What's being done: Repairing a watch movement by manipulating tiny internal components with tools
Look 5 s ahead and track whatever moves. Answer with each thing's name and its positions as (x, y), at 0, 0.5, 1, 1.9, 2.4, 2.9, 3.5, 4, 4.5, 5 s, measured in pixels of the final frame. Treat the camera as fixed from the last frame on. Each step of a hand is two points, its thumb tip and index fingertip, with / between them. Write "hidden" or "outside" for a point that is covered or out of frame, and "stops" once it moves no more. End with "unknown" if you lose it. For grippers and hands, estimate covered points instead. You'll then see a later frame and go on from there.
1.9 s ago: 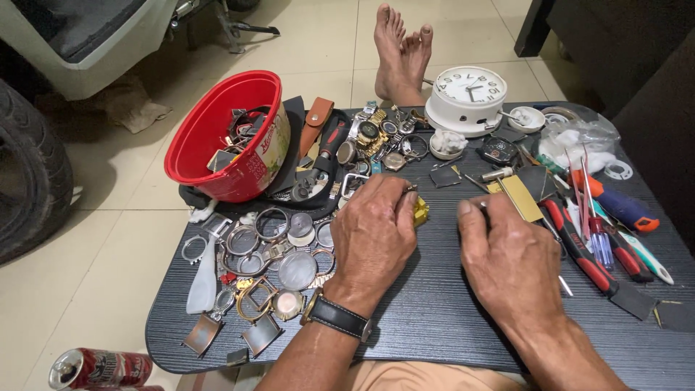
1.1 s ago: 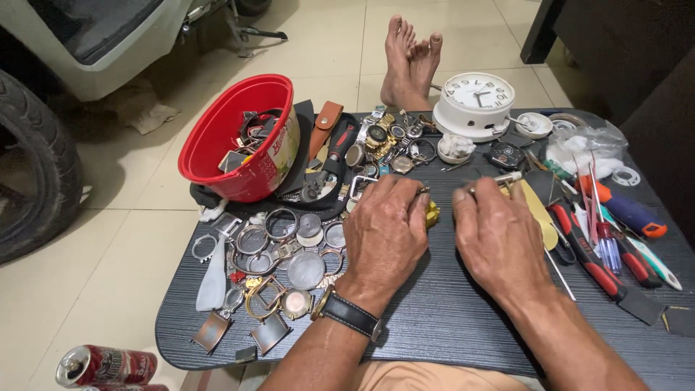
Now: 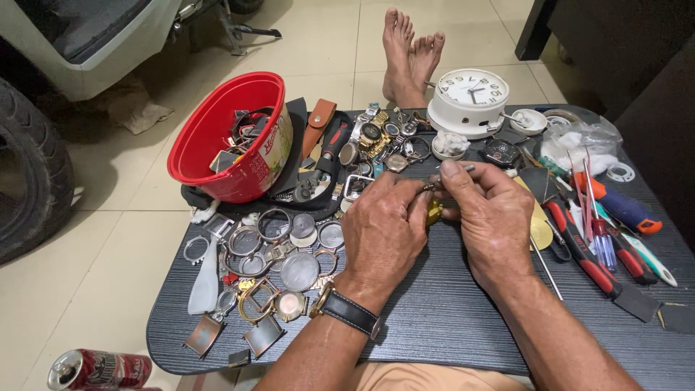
metal link watch band: (428, 187) (428, 186) (430, 176) (436, 183) (428, 186) (444, 165) (432, 180) (426, 179) (433, 182) (432, 182)
small steel pin punch: (456, 173) (454, 174) (462, 169) (469, 175) (468, 174) (474, 174) (468, 172) stops
left hand: (426, 195)/(425, 193) (426, 197)/(424, 191) (432, 183)/(434, 177) (438, 188)/(437, 183) (436, 192)/(432, 182) (434, 153)/(431, 149) (451, 183)/(445, 181) (425, 187)/(433, 177) (431, 191)/(436, 181) (432, 190)/(435, 179)
right hand: (448, 166)/(448, 170) (444, 171)/(446, 174) (466, 160)/(460, 170) (472, 162)/(467, 166) (460, 165)/(459, 168) (469, 168)/(468, 160) (452, 183)/(460, 166) (470, 164)/(461, 168) (473, 159)/(464, 173) (469, 163)/(463, 174)

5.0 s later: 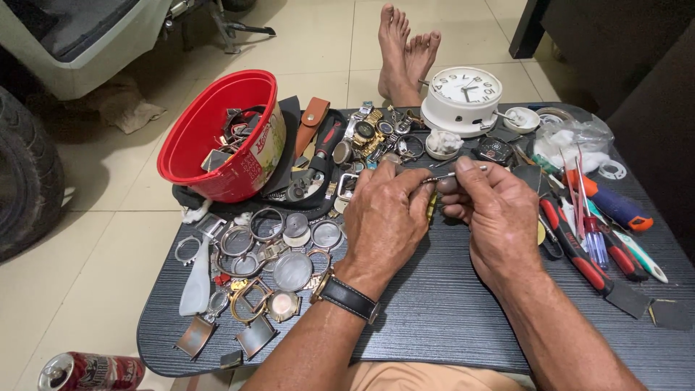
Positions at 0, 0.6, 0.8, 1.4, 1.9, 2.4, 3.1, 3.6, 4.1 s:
small steel pin punch: (462, 172) (461, 169) (460, 170) (461, 171) (463, 171) (463, 172) (464, 172) (481, 169) (470, 176)
right hand: (464, 161)/(457, 172) (465, 158)/(457, 171) (465, 158)/(457, 172) (463, 159)/(456, 171) (466, 161)/(459, 171) (465, 160)/(459, 173) (466, 161)/(461, 172) (480, 158)/(477, 162) (442, 182)/(455, 164)

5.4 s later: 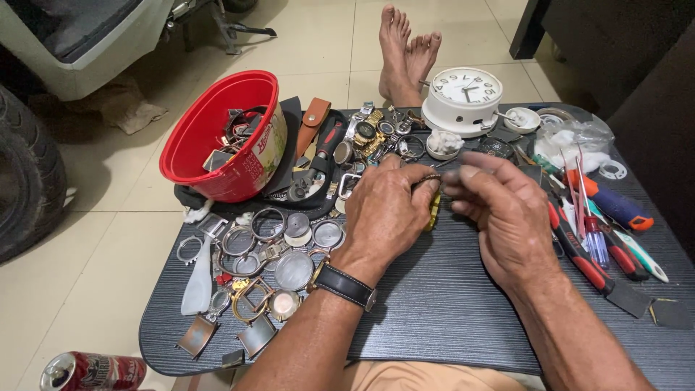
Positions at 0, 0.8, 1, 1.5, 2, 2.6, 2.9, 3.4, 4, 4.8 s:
small steel pin punch: hidden (467, 170) (467, 169) (468, 170) (468, 169) (466, 172) (466, 170) (465, 168) (485, 161) (472, 171)
right hand: (463, 172)/(465, 157) (463, 161)/(459, 171) (464, 161)/(460, 171) (462, 161)/(460, 172) (465, 160)/(461, 171) (455, 164)/(454, 173) (452, 167)/(450, 172) (444, 166)/(443, 167) (471, 157)/(464, 169) (458, 166)/(456, 162)

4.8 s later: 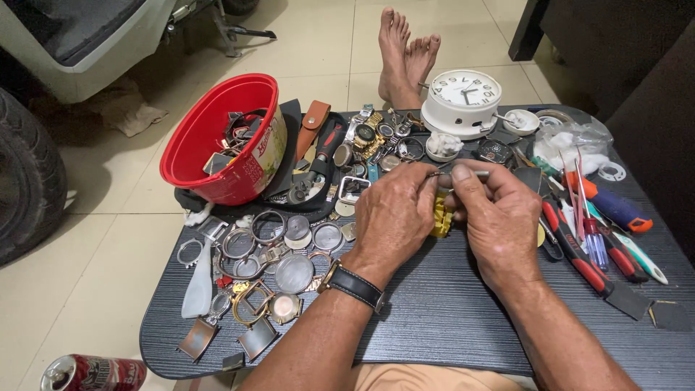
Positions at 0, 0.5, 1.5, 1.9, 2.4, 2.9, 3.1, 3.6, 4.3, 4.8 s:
metal link watch band: (434, 174) (436, 175) (437, 176) (439, 177) (441, 181) (430, 192) (436, 186) (430, 166) (431, 167) (432, 182)
small steel pin punch: (472, 174) (472, 177) (475, 176) (476, 177) (473, 180) (459, 166) (458, 169) (483, 173) (496, 176) (496, 176)
left hand: (430, 183)/(437, 176) (430, 181)/(438, 175) (432, 183)/(440, 177) (435, 183)/(441, 179) (438, 188)/(445, 185) (439, 187)/(440, 189) (436, 188)/(441, 191) (427, 172)/(433, 167) (420, 168)/(426, 167) (429, 187)/(430, 183)
right hand: (458, 169)/(457, 165) (457, 170)/(455, 180) (464, 167)/(459, 178) (461, 168)/(459, 179) (459, 173)/(456, 183) (444, 167)/(452, 176) (452, 167)/(450, 186) (475, 172)/(464, 178) (442, 191)/(437, 188) (443, 195)/(436, 186)

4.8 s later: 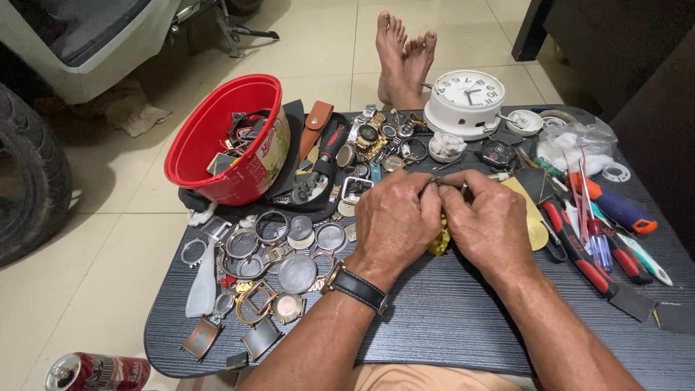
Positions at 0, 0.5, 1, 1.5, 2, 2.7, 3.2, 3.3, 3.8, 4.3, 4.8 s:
small steel pin punch: (497, 177) (497, 177) (489, 178) (489, 174) (472, 178) stops
right hand: (445, 195)/(438, 186) (460, 203)/(452, 185) (478, 171)/(487, 169) (472, 171)/(476, 173) (468, 170)/(472, 176) stops

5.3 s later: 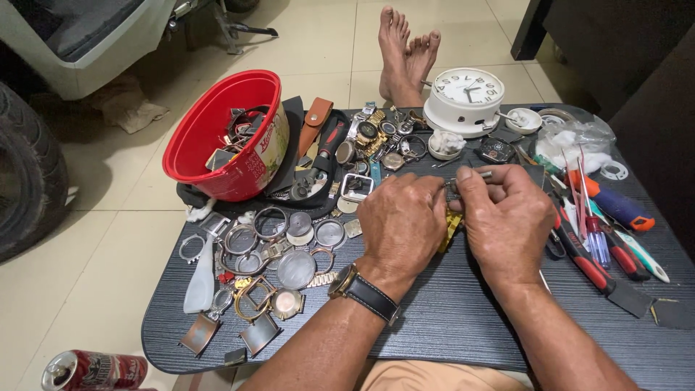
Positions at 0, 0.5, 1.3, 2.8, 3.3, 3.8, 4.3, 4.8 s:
metal link watch band: (446, 187) (445, 185) (443, 181) hidden hidden hidden (426, 187) (431, 190)
small steel pin punch: (477, 177) (467, 177) hidden (499, 174) (499, 174) (499, 174) (499, 174) (491, 171)
yellow watch band holder block: (450, 228) (450, 228) (450, 228) (450, 228) (450, 228) (436, 215) (448, 211) (448, 211)
left hand: (438, 193)/(441, 191) (439, 195)/(437, 206) (438, 167)/(435, 165) (425, 172)/(420, 181) (420, 173)/(419, 178) (411, 165)/(413, 170) (429, 192)/(425, 169) (431, 197)/(429, 175)
right hand: (462, 173)/(472, 179) (447, 179)/(456, 181) (452, 187)/(448, 177) (465, 184)/(460, 176) (458, 207)/(463, 196) (456, 196)/(450, 196) (465, 199)/(459, 178) (485, 169)/(489, 162)

